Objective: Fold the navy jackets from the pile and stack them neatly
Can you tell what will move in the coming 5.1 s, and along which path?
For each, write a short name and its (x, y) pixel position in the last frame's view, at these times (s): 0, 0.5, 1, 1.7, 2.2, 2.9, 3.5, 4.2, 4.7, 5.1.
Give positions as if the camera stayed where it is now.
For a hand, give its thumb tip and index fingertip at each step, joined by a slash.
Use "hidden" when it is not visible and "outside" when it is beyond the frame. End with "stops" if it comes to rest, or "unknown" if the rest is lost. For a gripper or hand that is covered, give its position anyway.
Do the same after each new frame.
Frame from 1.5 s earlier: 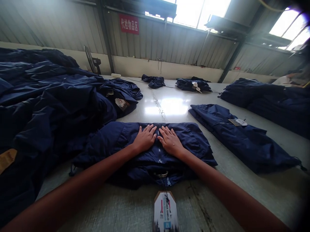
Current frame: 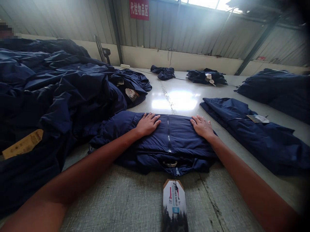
navy jacket with hang tag: (160, 140) (163, 139) (163, 139) (164, 133) (162, 132) (164, 136) (163, 133) stops
left hand: (160, 121)/(160, 116) (147, 114)/(145, 109) (137, 110)/(138, 108) (141, 112)/(143, 108) (118, 133)/(127, 128) (117, 148)/(128, 142) (115, 137)/(127, 131) (150, 122)/(149, 116) (136, 119)/(135, 112) (143, 114)/(142, 106)

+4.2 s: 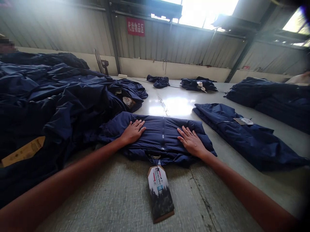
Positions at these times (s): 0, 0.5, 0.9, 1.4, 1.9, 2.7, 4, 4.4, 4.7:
navy jacket with hang tag: (159, 138) (158, 137) (158, 137) (158, 137) (157, 137) (163, 140) (158, 162) (158, 142) (160, 140)
left hand: (145, 127)/(145, 121) (133, 124)/(131, 118) (139, 120)/(138, 112) (156, 122)/(156, 118) (140, 119)/(142, 117) (141, 156)/(149, 142) (141, 121)/(139, 118) (147, 122)/(147, 121) (149, 115)/(151, 114)
right hand: (178, 137)/(176, 128) (186, 136)/(187, 129) (183, 128)/(184, 121) (172, 124)/(173, 120) (185, 126)/(184, 122) (180, 160)/(178, 146) (192, 124)/(185, 127) (173, 117)/(171, 117) (171, 114)/(169, 116)

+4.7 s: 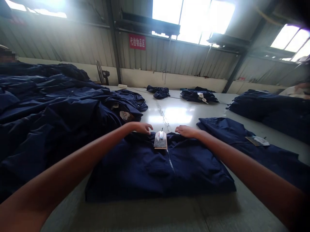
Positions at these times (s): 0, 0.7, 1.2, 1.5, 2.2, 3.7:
left hand: (150, 135)/(152, 132) (154, 144)/(160, 139) (157, 145)/(162, 137) (158, 146)/(165, 142) (157, 147)/(164, 147) (149, 143)/(150, 134)
right hand: (175, 134)/(173, 136) (170, 148)/(162, 145) (172, 147)/(166, 143) (175, 147)/(167, 140) (172, 150)/(163, 147) (180, 139)/(180, 133)

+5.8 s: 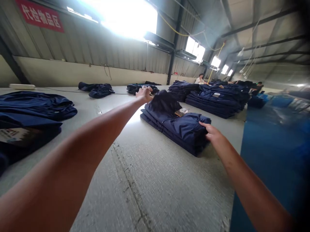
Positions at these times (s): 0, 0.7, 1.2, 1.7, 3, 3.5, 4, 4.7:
navy jacket with hang tag: (177, 117) (180, 123) (180, 122) (181, 124) (165, 128) stops
left hand: (153, 97)/(151, 91) (154, 113)/(157, 114) (167, 115)/(168, 111) (170, 118)/(172, 118) unknown

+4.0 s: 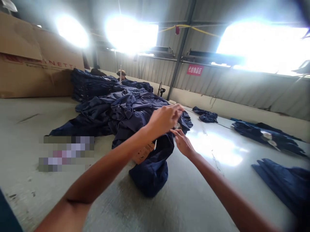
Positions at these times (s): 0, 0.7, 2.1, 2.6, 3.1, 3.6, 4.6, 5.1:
navy hooded zip jacket: hidden (163, 123) (229, 181) (201, 168) (205, 182) (229, 185) (236, 189) (231, 193)
navy jacket with brown tag: (138, 136) (151, 147) (173, 150) (173, 150) (173, 150) (158, 154) (141, 117) (141, 124)
left hand: (180, 114)/(184, 112) (143, 105)/(142, 106) (198, 157)/(203, 156) unknown

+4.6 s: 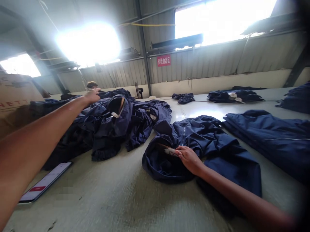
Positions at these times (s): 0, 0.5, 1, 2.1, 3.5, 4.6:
navy hooded zip jacket: (199, 147) (197, 152) (188, 161) (188, 160) (185, 158) (188, 163)
navy jacket with brown tag: (110, 122) (114, 129) (114, 129) (114, 129) (110, 124) (103, 119)
left hand: (107, 90)/(108, 89) (162, 137)/(168, 133) (157, 163)/(162, 156) (154, 170)/(164, 160) (106, 99)/(109, 99) (160, 132)/(161, 128)
right hand: (176, 150)/(173, 155) (175, 156)/(172, 160) (181, 158)/(174, 152) (192, 165)/(188, 155) (194, 160)/(192, 158) (194, 160)/(190, 156)

